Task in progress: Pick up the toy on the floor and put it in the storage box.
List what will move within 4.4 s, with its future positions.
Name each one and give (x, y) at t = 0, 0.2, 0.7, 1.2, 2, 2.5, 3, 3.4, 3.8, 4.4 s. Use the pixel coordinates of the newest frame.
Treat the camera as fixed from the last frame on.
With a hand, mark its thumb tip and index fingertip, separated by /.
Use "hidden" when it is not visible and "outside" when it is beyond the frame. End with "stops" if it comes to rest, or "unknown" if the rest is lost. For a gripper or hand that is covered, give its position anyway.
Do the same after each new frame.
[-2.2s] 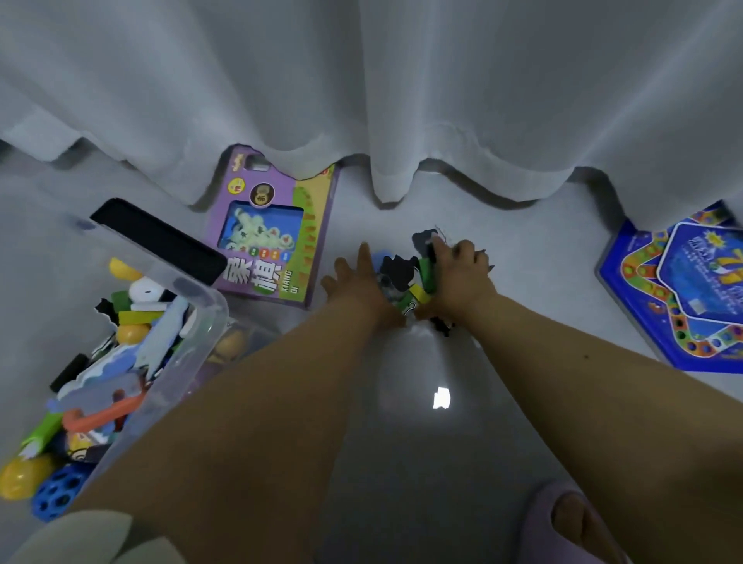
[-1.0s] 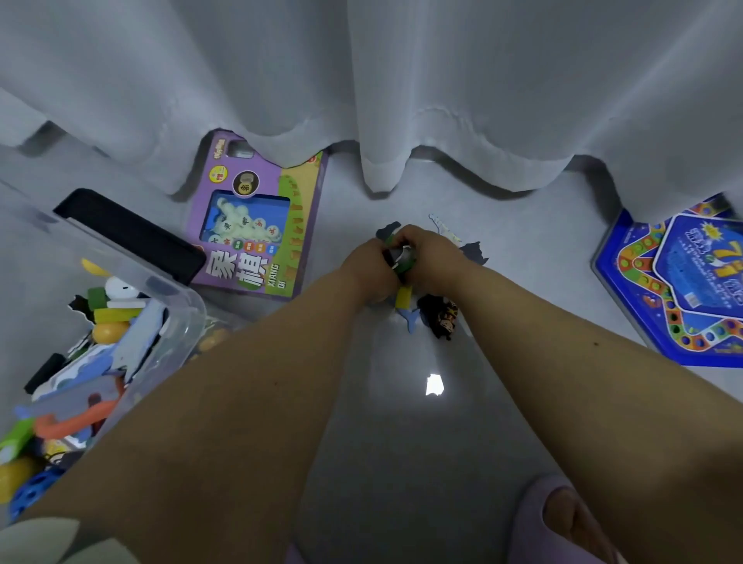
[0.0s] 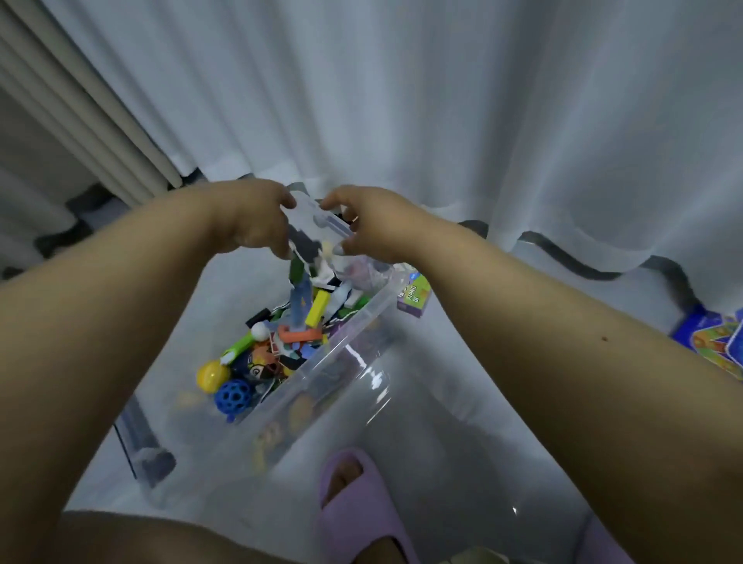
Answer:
bunch of small colorful toy pieces: (309, 270) (309, 300) hidden hidden hidden hidden hidden hidden hidden hidden
dark flat cutout piece: (510, 281) (510, 281) (510, 281) (507, 287) (503, 304) hidden hidden hidden hidden hidden
dark pointed cutout piece: (562, 312) (562, 312) (562, 312) (561, 309) (542, 295) (549, 304) (530, 321) (534, 327) (530, 310) (524, 282)
thin white cutout piece: (540, 293) (540, 293) (540, 293) (540, 293) (530, 290) (536, 300) (517, 315) (519, 323) (507, 344) hidden
black and orange cartoon cutouts: (530, 349) (530, 349) (530, 349) (530, 349) (530, 349) (536, 348) (520, 348) (491, 335) (475, 331) (497, 276)
left hand: (292, 261)/(292, 210) (337, 231)/(348, 197) (522, 294)/(501, 277) (504, 303)/(509, 279) (502, 306)/(502, 301) (542, 353)/(515, 333) (516, 351)/(510, 341) (504, 342)/(497, 333) (489, 330)/(481, 323) (501, 264)/(499, 260)
right hand: (335, 247)/(321, 204) (416, 215)/(409, 200) (568, 299)/(577, 296) (557, 313)/(564, 301) (555, 298)/(549, 292) (542, 316)/(554, 308) (535, 328)/(542, 315) (535, 332)/(538, 322) (530, 346)/(523, 346) (515, 296)/(517, 305)

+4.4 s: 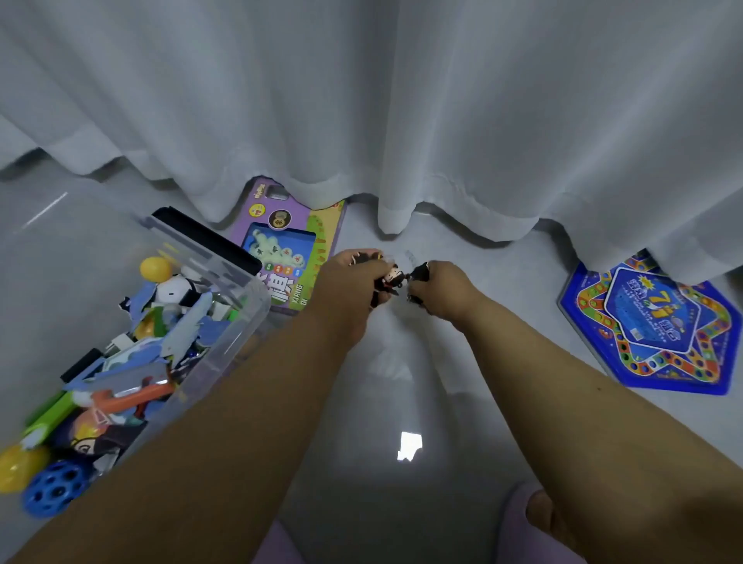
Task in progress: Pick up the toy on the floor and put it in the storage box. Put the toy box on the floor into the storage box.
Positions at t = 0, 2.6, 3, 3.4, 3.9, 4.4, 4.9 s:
purple Chinese chess box: (284, 244) (287, 235) (362, 264) (401, 290) (344, 239) outside (290, 344)
clear plastic storage box: (116, 366) (116, 366) (116, 366) (116, 366) (116, 366) (103, 419) (316, 332)
right hand: (412, 289)/(415, 300) (352, 229)/(328, 257) (414, 238)/(416, 263) (441, 272)/(461, 280) (439, 237)/(415, 267) (218, 336)/(223, 345) (462, 304)/(457, 308)

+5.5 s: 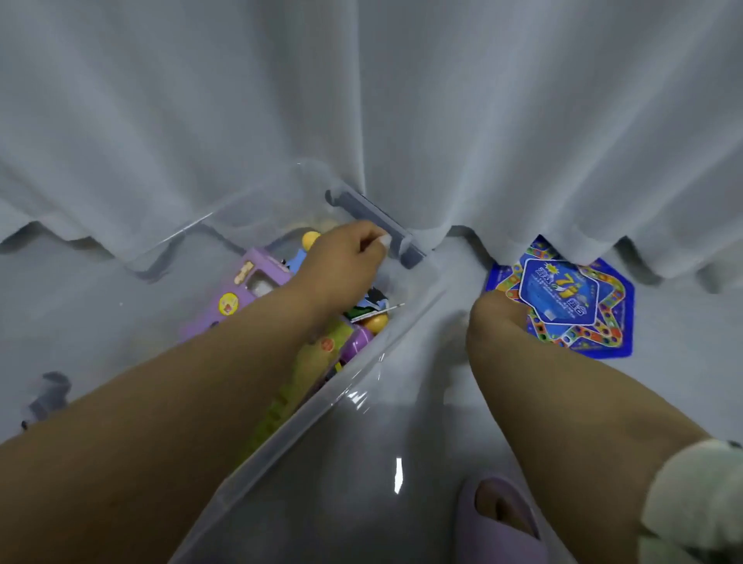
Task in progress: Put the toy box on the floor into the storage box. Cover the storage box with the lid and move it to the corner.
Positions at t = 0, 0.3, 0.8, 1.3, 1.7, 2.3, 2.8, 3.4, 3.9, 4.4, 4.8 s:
blue hexagonal board game box: (561, 297) (560, 297) (488, 337) (482, 288) (551, 246) (270, 277) (263, 321) (268, 323) outside stops
clear plastic storage box: (261, 349) (261, 349) (261, 349) (261, 349) (261, 349) (261, 349) (261, 349) (281, 335) (240, 351) (92, 433) outside
left hand: (383, 234)/(386, 249) (424, 219)/(424, 238) (426, 211)/(421, 232) (423, 217)/(421, 230) (370, 184)/(378, 198) (133, 297)/(122, 313) (243, 397)/(242, 324) (147, 354)/(146, 306) outside outside outside
right hand: (494, 290)/(506, 298) (480, 313)/(507, 300) (509, 355)/(547, 400) (507, 310)/(508, 327) (590, 247)/(593, 246) (301, 296)/(311, 305) (251, 374)/(298, 298) (181, 375)/(235, 315) outside/(17, 493) outside outside

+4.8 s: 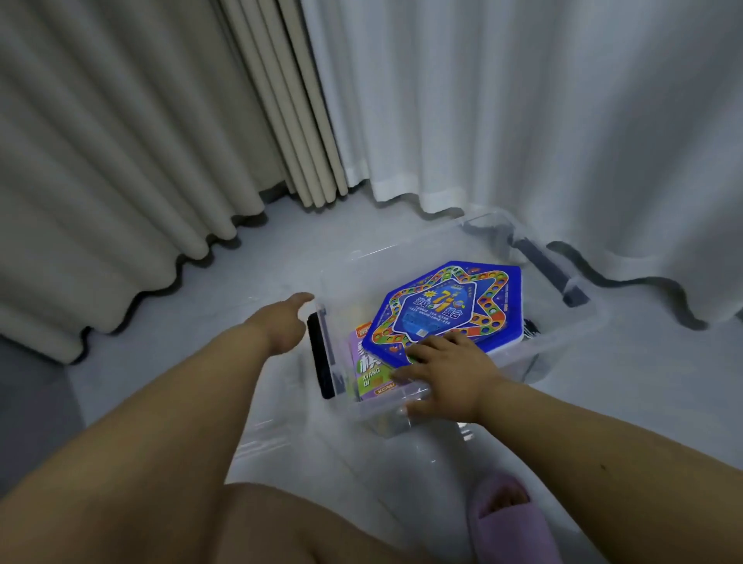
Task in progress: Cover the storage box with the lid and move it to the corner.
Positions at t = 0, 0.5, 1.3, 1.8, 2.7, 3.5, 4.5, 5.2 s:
purple Chinese chess box: (371, 366) (371, 366) (371, 366) (371, 366) (371, 366) (371, 366) (371, 366) (496, 314)
blue hexagonal board game box: (442, 313) (442, 313) (442, 313) (442, 313) (442, 313) (442, 313) (442, 313) (607, 290)
clear plastic storage box: (453, 320) (435, 307) (420, 318) (420, 318) (420, 318) (420, 318) (591, 324) (632, 295)
clear lid with black handle: (250, 395) (250, 395) (252, 369) (193, 240) (420, 273) (434, 282) (604, 279) (644, 248)
left hand: (301, 320)/(310, 297) (227, 322)/(239, 347) (267, 390)/(261, 398) (204, 257)/(196, 262) (393, 281)/(388, 255) (355, 326)/(303, 315) (480, 273)/(446, 293) (495, 244)/(476, 256)
right hand: (399, 406)/(392, 368) (355, 396)/(363, 374) (352, 388)/(374, 383) (355, 386)/(372, 356) (527, 303)/(539, 274) (563, 300)/(563, 275) outside outside

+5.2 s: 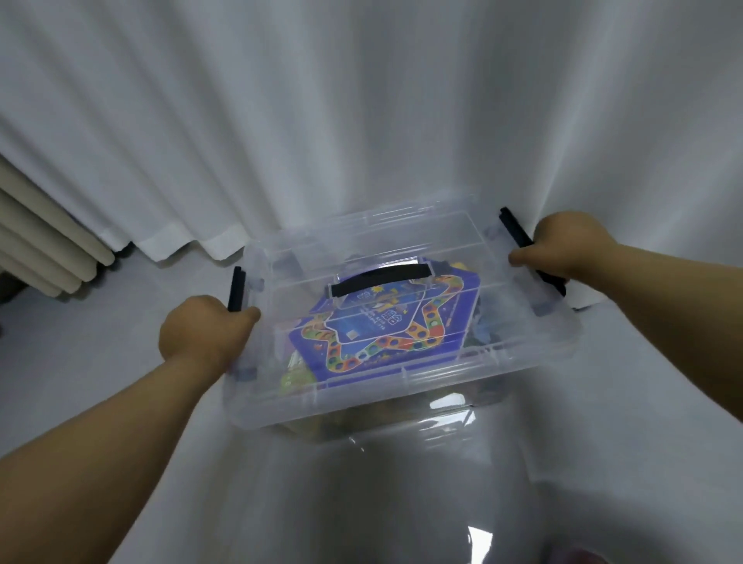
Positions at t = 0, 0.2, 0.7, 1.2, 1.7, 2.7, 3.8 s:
purple Chinese chess box: (297, 374) (293, 370) (286, 376) (103, 463) outside outside outside
blue hexagonal board game box: (381, 320) (382, 323) (383, 321) (256, 298) outside outside outside
clear plastic storage box: (392, 329) (392, 320) (387, 310) (227, 257) outside outside outside
clear lid with black handle: (381, 280) (380, 285) (380, 285) (217, 230) outside hidden outside
left hand: (248, 309)/(227, 334) (257, 299)/(245, 320) (248, 277)/(231, 318) outside unknown
right hand: (513, 255)/(546, 264) (483, 236)/(493, 240) (489, 234)/(512, 262) (386, 108)/(444, 151) outside outside outside

